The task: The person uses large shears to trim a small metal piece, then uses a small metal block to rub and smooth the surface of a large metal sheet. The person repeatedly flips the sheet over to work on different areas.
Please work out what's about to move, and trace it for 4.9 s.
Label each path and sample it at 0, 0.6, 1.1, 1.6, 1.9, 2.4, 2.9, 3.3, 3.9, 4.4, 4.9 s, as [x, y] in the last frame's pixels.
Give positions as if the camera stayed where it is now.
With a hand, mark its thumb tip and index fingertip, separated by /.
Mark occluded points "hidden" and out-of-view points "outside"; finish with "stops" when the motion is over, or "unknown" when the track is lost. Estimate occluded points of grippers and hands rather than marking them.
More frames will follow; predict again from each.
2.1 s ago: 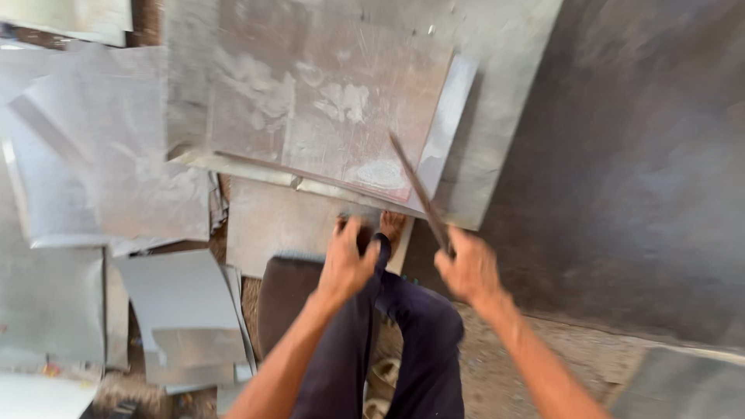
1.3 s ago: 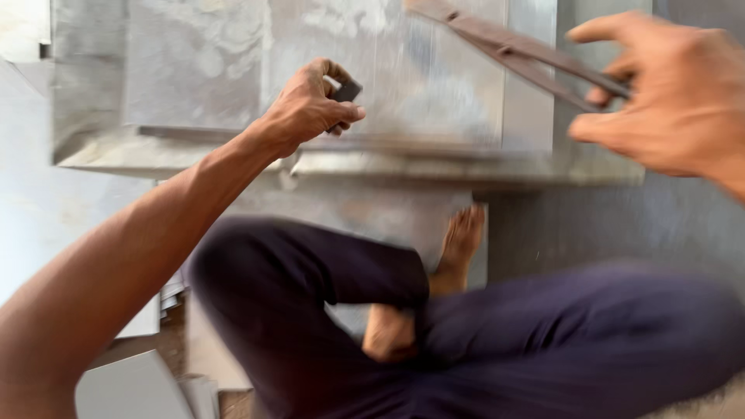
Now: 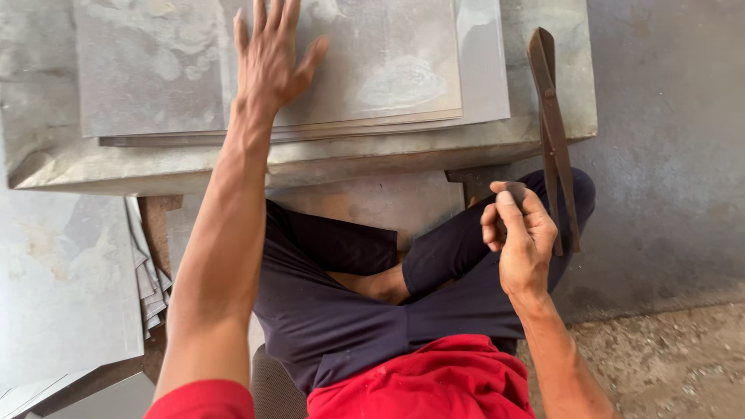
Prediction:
large rusty metal shears: [553, 134] [553, 134] [553, 134] [553, 134] [553, 134] [553, 134] [553, 134] [553, 134] [553, 134] [553, 134] [573, 134]
small dark metal piece with a hole: [510, 200] [465, 163] [554, 183] [549, 232] [496, 193] [453, 156] [449, 178] [446, 196] [441, 222] [416, 204] [384, 182]
large scuffed metal sheet: [274, 41] [265, 107] [257, 91] [236, 132] [227, 147] [241, 162] [253, 156] [269, 155] [250, 196] stops
left hand: [349, 36]/outside [305, 219]/[355, 172] [271, 128]/[288, 114] unknown
right hand: [513, 197]/[496, 191] [462, 157]/[449, 178] [593, 131]/[532, 139] [547, 228]/[544, 201] [498, 194]/[505, 167] [448, 162]/[451, 150] [422, 151]/[410, 158] [426, 154]/[411, 157] [453, 213]/[455, 190] [507, 205]/[522, 194] [569, 228]/[552, 210]

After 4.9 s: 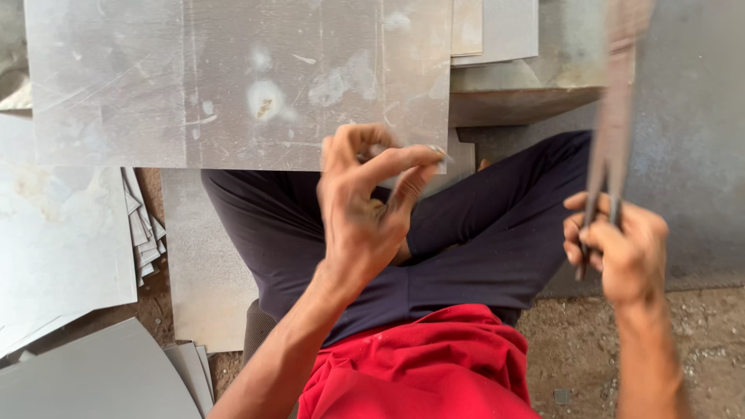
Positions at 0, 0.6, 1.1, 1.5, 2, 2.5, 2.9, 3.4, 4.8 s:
large rusty metal shears: [615, 122] [637, 255] [488, 226] [494, 219] [497, 215] [498, 218] [495, 219] [491, 219] [481, 226]
small dark metal piece with a hole: [402, 155] [436, 88] [484, 77] [498, 113] [489, 119] [482, 120] [475, 119] [474, 117] [481, 129]
left hand: [425, 172]/[421, 154] [420, 139]/[416, 100] [444, 134]/[452, 100] [462, 151]/[467, 105] [459, 152]/[456, 131] [459, 152]/[460, 138] [454, 149]/[454, 139] [451, 150]/[447, 142] [440, 162]/[440, 159]
right hand: [592, 228]/[573, 207] [512, 303]/[502, 302] [497, 357]/[471, 296] [488, 359]/[466, 294] [486, 366]/[463, 290] [488, 373]/[465, 289] [488, 379]/[464, 289] [486, 378]/[463, 289] [480, 355]/[456, 302]

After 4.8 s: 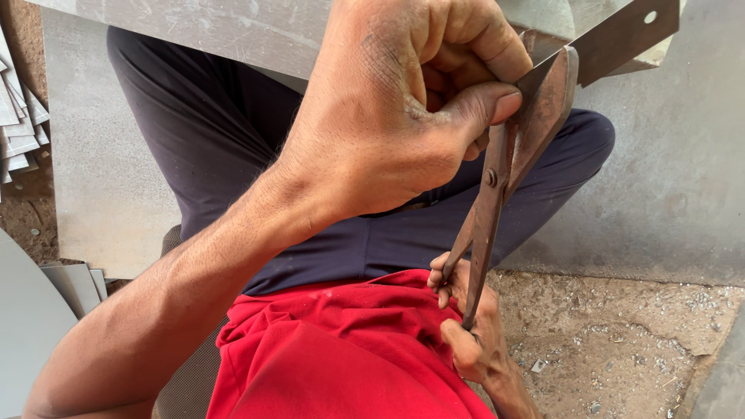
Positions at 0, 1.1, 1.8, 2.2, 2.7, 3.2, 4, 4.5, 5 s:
large rusty metal shears: [490, 192] [471, 188] [462, 190] [454, 214] [473, 202] [470, 190] [455, 193] [438, 188] [501, 167]
small dark metal piece with a hole: [596, 52] [544, 55] [510, 59] [507, 17] [505, 39] [522, 50] [499, 59] [466, 43] [417, 31]
left hand: [511, 94]/[520, 88] [467, 96]/[473, 86] [451, 99]/[455, 91] [452, 62]/[448, 46] [454, 82]/[451, 68] [463, 101]/[446, 61] [445, 103]/[398, 57] [406, 92]/[387, 37] [443, 41]/[466, 8]
right hand: [453, 327]/[437, 269] [451, 332]/[431, 264] [448, 325]/[429, 273] [473, 356]/[450, 274] [469, 350]/[440, 270] [465, 346]/[439, 264] [464, 350]/[435, 266] [475, 328]/[447, 266] [512, 288]/[499, 267]

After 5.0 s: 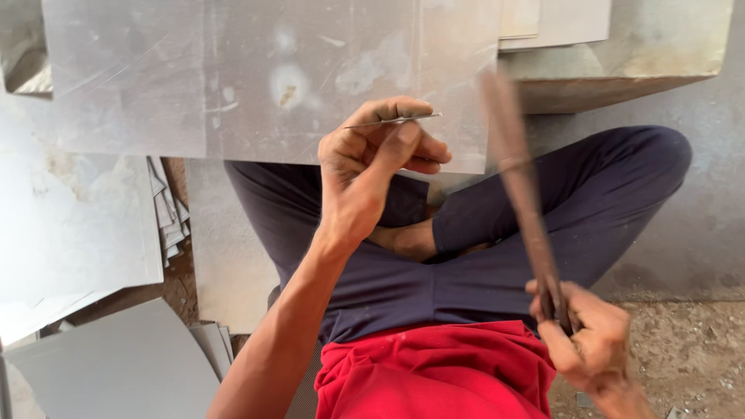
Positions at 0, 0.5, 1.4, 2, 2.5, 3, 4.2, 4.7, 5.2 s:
large rusty metal shears: [524, 198] [614, 179] [513, 193] [520, 189] [518, 194] [513, 191] stops
small dark metal piece with a hole: [393, 121] [432, 121] [506, 124] [514, 124] [515, 130] [508, 133] [494, 137] stops
left hand: [415, 124]/[429, 97] [451, 136]/[440, 73] [509, 132]/[503, 97] [512, 140]/[508, 105] [511, 142]/[510, 108] [510, 141]/[503, 113] [493, 140]/[486, 112] [494, 143]/[485, 111] [496, 145]/[492, 116]
right hand: [554, 318]/[539, 297] [548, 289]/[534, 287] [492, 331]/[472, 264] [495, 330]/[473, 266] [493, 327]/[471, 271] [494, 340]/[468, 268] [508, 346]/[475, 264] [507, 353]/[474, 269] [504, 337]/[478, 278]

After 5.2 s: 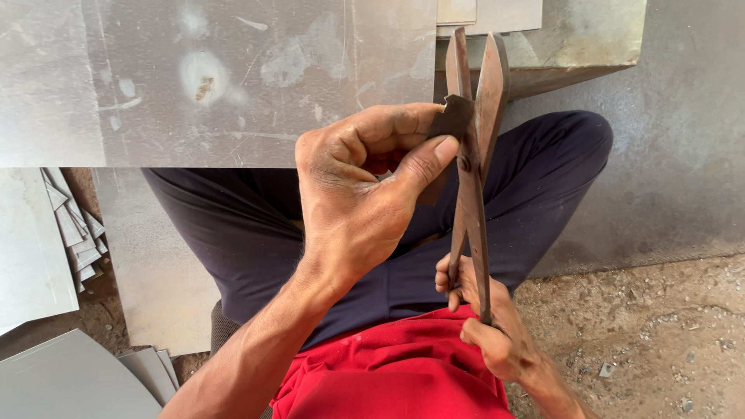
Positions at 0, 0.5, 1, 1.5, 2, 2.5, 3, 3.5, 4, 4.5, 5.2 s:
large rusty metal shears: [470, 178] [482, 248] [461, 259] [461, 259] [461, 259] [461, 259] [461, 259] [461, 259] [442, 246] [441, 243] [565, 145]
small dark metal piece with a hole: [446, 134] [402, 130] [412, 134] [462, 128] [411, 85] [401, 85] [477, 162] [446, 219] [366, 190] [373, 204] [359, 141]
large scuffed metal sheet: [200, 64] [200, 64] [200, 64] [200, 64] [145, 82] [150, 81] [164, 79] [174, 98] stops
left hand: [451, 142]/[445, 110] [410, 128]/[402, 75] [428, 148]/[429, 103] [378, 162]/[398, 182] [351, 152]/[367, 211] [349, 152]/[373, 203] [372, 144]/[396, 185] [437, 195]/[443, 183] [363, 198]/[376, 192] [383, 252]/[347, 187] [386, 175]/[381, 151]
right hand: [472, 331]/[445, 272] [531, 348]/[511, 304] [502, 271]/[504, 241] [466, 127]/[470, 109] [416, 85]/[414, 74] [407, 88]/[408, 87] [469, 156]/[475, 144] [465, 213]/[470, 192] [464, 260]/[483, 265] [457, 280]/[477, 288] [522, 295]/[507, 286]

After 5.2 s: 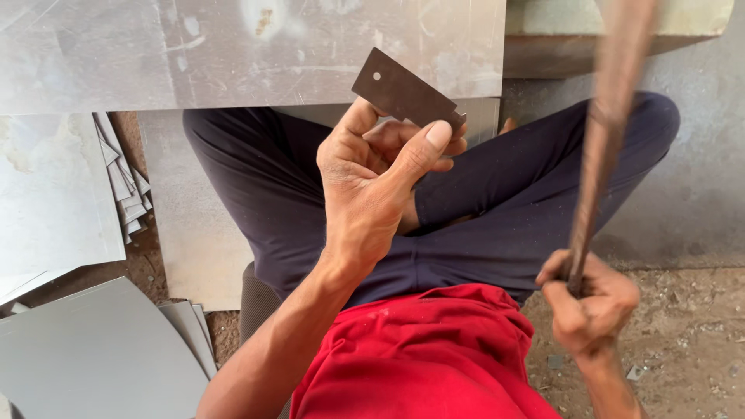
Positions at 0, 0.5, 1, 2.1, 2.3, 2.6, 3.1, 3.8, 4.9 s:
large rusty metal shears: [603, 134] [507, 164] [505, 170] [492, 180] [489, 180] [487, 184] [543, 159] [573, 271] [551, 276]
small dark metal piece with a hole: [407, 95] [391, 57] [400, 45] [405, 61] [405, 61] [406, 70] [429, 89] [563, 187] [532, 98]
large scuffed metal sheet: [239, 33] [239, 33] [239, 33] [239, 33] [239, 33] [239, 33] [239, 33] [239, 33] [280, 7]
left hand: [434, 131]/[428, 109] [422, 92]/[416, 93] [442, 84]/[429, 92] [445, 92]/[416, 118] [443, 94]/[420, 112] [449, 100]/[418, 119] [460, 116]/[437, 131] [555, 212]/[564, 187] [400, 140]/[408, 163]
right hand: [550, 279]/[535, 270] [481, 321]/[455, 252] [466, 316]/[446, 237] [458, 312]/[439, 255] [457, 312]/[440, 257] [455, 311]/[439, 260] [495, 306]/[487, 293] [548, 317]/[561, 312] [527, 99]/[529, 77]

